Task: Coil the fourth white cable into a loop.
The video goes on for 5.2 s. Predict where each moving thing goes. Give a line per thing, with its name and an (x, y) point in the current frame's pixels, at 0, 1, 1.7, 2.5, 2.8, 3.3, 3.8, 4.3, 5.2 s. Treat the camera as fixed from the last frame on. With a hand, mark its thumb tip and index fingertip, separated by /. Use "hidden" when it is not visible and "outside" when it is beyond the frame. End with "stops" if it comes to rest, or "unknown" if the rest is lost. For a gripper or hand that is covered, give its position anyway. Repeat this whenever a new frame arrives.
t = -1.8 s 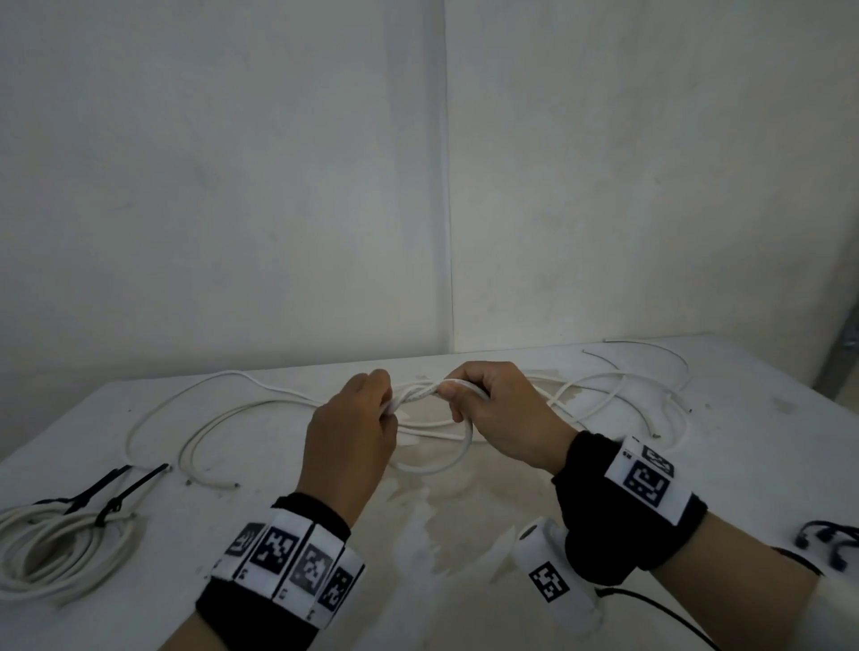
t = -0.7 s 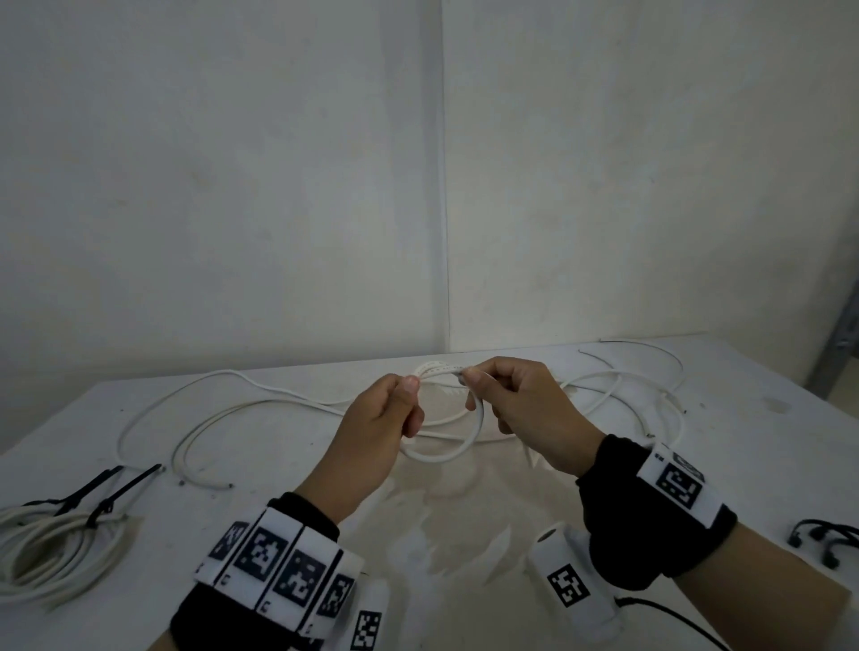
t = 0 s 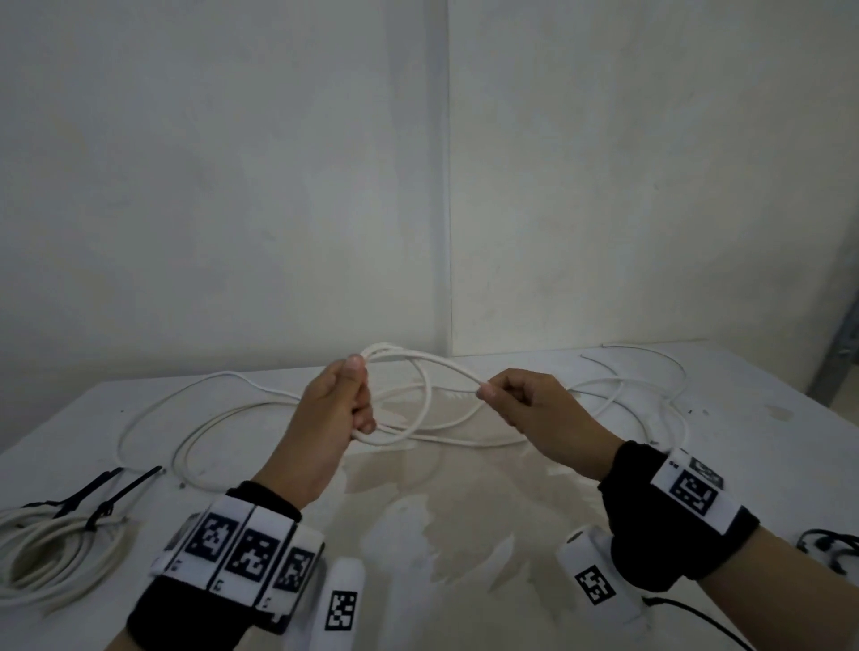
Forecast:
white cable: (424, 389) (338, 377) (416, 458) (432, 480) (438, 479) (382, 384) (346, 362) (390, 366) (465, 441)
left hand: (359, 353)/(360, 386) (298, 352)/(302, 387) (399, 389)/(395, 417) (410, 393)/(413, 431) (411, 377)/(411, 417) (304, 346)/(319, 375) (273, 335)/(290, 356) (348, 350)/(365, 371) (408, 380)/(421, 421)
right hand: (480, 385)/(486, 407) (434, 416)/(435, 421) (391, 396)/(411, 391) (406, 390)/(430, 413) (422, 376)/(432, 403) (477, 365)/(470, 376) (442, 408)/(452, 414) (386, 432)/(396, 438) (435, 365)/(433, 366)

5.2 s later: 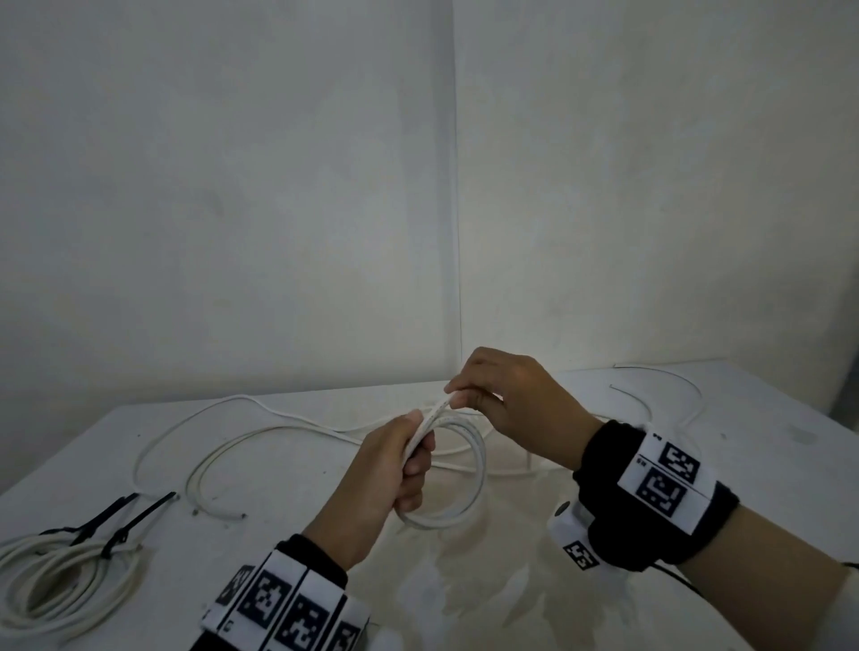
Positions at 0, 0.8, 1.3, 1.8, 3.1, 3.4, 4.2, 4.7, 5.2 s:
white cable: (476, 470) (460, 436) (443, 470) (450, 506) (454, 398) (454, 399) (453, 401) (483, 528) (500, 528)
left hand: (418, 408)/(432, 450) (395, 380)/(399, 418) (391, 385)/(406, 420) (396, 399)/(429, 448) (408, 383)/(410, 437) (414, 380)/(418, 431) (395, 382)/(406, 428) (463, 403)/(470, 460) (461, 403)/(473, 472)
right hand: (445, 393)/(444, 393) (463, 393)/(449, 418) (450, 387)/(452, 409) (452, 407)/(462, 427) (450, 427)/(445, 423) (452, 422)/(453, 439) (462, 432)/(457, 433) (475, 417)/(471, 431) (504, 411)/(498, 436)

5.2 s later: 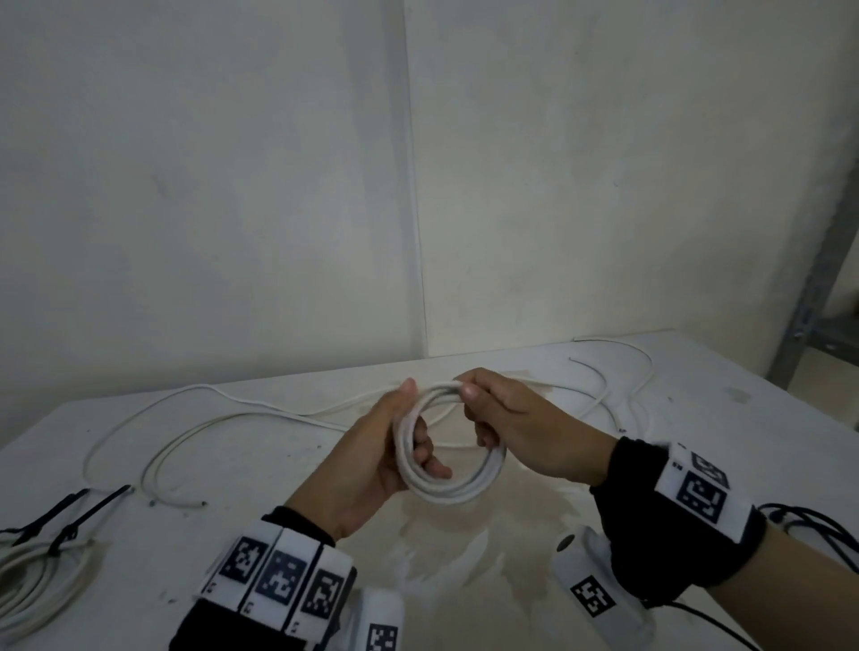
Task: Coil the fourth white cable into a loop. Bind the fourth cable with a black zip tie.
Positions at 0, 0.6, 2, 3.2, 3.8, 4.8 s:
white cable: (454, 493) (479, 479) (494, 470) (609, 519) (666, 515) (485, 481)
black zip tie: hidden hidden hidden hidden (776, 559) (510, 467)
left hand: (414, 375)/(426, 441) (419, 375)/(433, 426) (433, 380)/(455, 427) (570, 401)/(577, 437) (602, 424)/(610, 459) (453, 399)/(464, 421)
right hand: (457, 382)/(452, 406) (485, 378)/(452, 403) (492, 373)/(487, 389) (602, 399)/(572, 423) (756, 525)/(765, 525) (503, 455)/(524, 437)

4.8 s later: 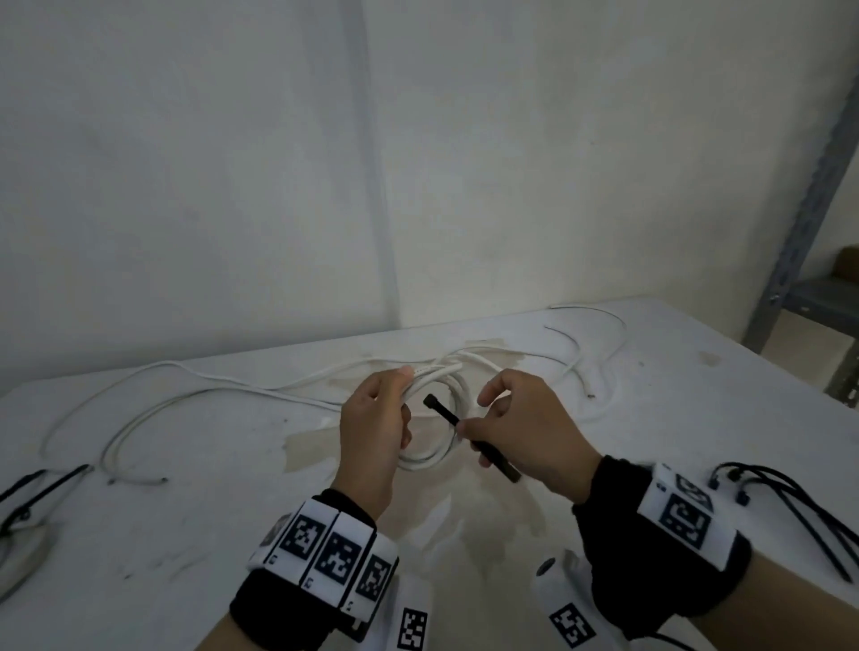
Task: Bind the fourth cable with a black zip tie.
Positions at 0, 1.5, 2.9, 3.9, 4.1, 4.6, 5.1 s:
white cable: (440, 450) (362, 469) (342, 464) (391, 485) (395, 480) (413, 491) (350, 490)
black zip tie: (467, 435) (378, 385) (352, 367) (394, 363) (388, 336) (414, 327) (379, 324)
left hand: (409, 368)/(418, 389) (350, 355)/(384, 379) (336, 354)/(365, 362) (388, 394)/(399, 398) (389, 388)/(400, 392) (412, 379)/(417, 404) (376, 373)/(376, 406)
right hand: (460, 423)/(481, 404) (380, 373)/(390, 412) (356, 382)/(355, 397) (393, 309)/(386, 327) (364, 352)/(380, 380) (391, 330)/(409, 364) (361, 330)/(371, 356)

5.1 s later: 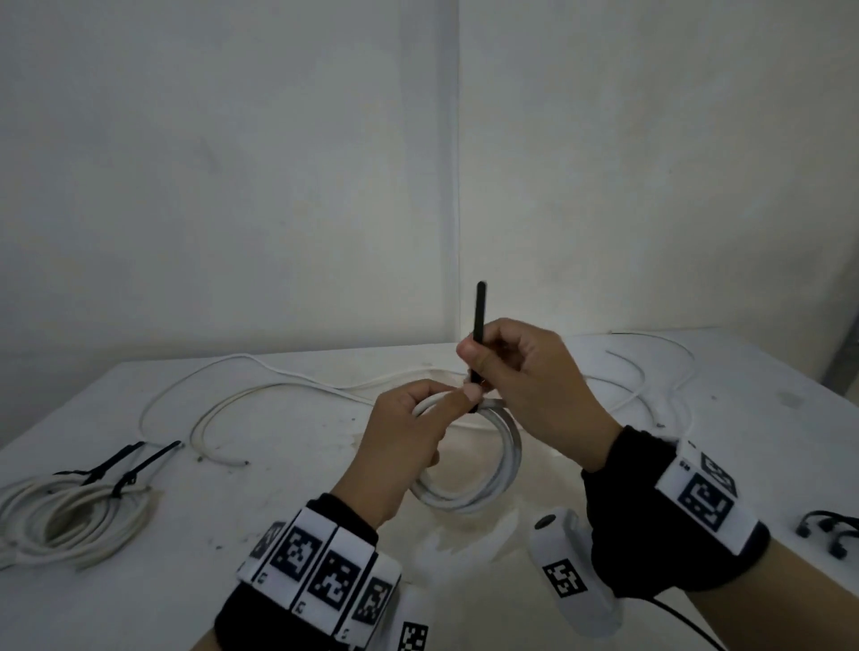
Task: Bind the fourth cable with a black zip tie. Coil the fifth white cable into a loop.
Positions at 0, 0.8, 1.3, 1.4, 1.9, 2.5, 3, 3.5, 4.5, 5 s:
white cable: (493, 483) (327, 502) (218, 532) (202, 540) (186, 559) (112, 548) stops
black zip tie: (478, 336) (260, 388) (133, 423) (118, 433) (113, 463) (165, 520) stops
white cable: (306, 377) (306, 377) (306, 377) (306, 377) (306, 377) (306, 377) (342, 392) (348, 331) (393, 307) (404, 308)
left hand: (472, 381)/(477, 412) (236, 452)/(226, 428) (114, 478)/(100, 469) (99, 485)/(85, 479) (102, 506)/(77, 505) (141, 437)/(119, 434) (253, 388)/(245, 388) (336, 338)/(333, 325) (370, 308)/(367, 309) (291, 343)/(297, 350)
right hand: (461, 340)/(469, 364) (301, 399)/(275, 429) (164, 470)/(174, 435) (144, 479)/(166, 441) (145, 500)/(157, 508) (312, 401)/(331, 391) (351, 388)/(352, 377) (348, 319)/(353, 329) (396, 290)/(410, 298) (501, 264)/(510, 271)

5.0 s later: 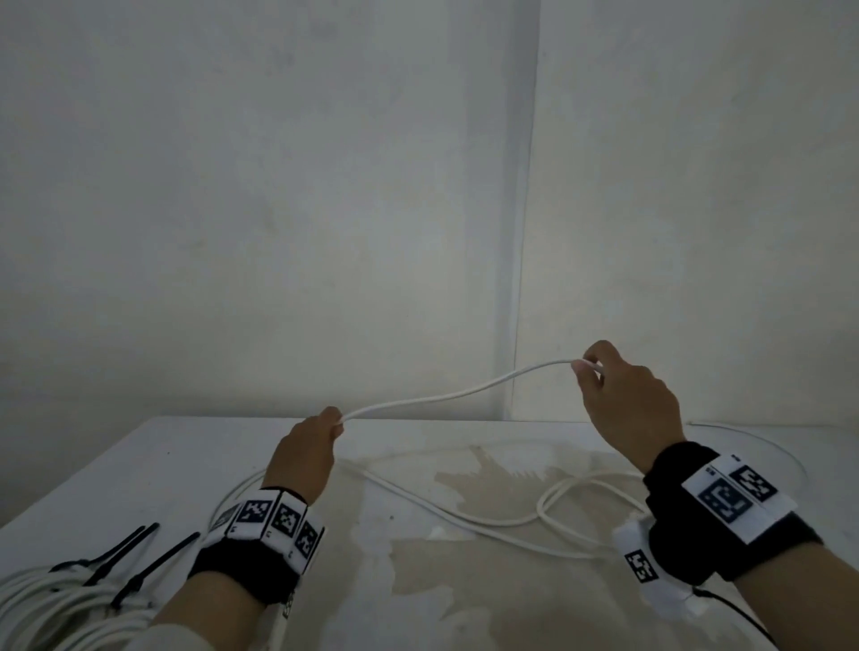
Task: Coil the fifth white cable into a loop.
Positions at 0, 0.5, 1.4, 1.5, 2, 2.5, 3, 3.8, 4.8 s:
white cable: (459, 393) (452, 406) (462, 478) (471, 485) (484, 506) (509, 497) (509, 497) (518, 490) (522, 508)
left hand: (331, 425)/(336, 434) (307, 386)/(309, 405) (450, 491)/(467, 533) (445, 488)/(468, 535) (459, 506)/(481, 533) (482, 492)/(489, 532) (458, 478)/(493, 519) (497, 482)/(507, 527) (510, 504)/(486, 548)
right hand: (580, 357)/(590, 364) (590, 390)/(592, 397) (480, 450)/(484, 463) (491, 460)/(484, 469) (495, 495)/(513, 531) (527, 482)/(525, 511) (536, 488)/(530, 526) (530, 475)/(546, 521) (539, 485)/(528, 514)

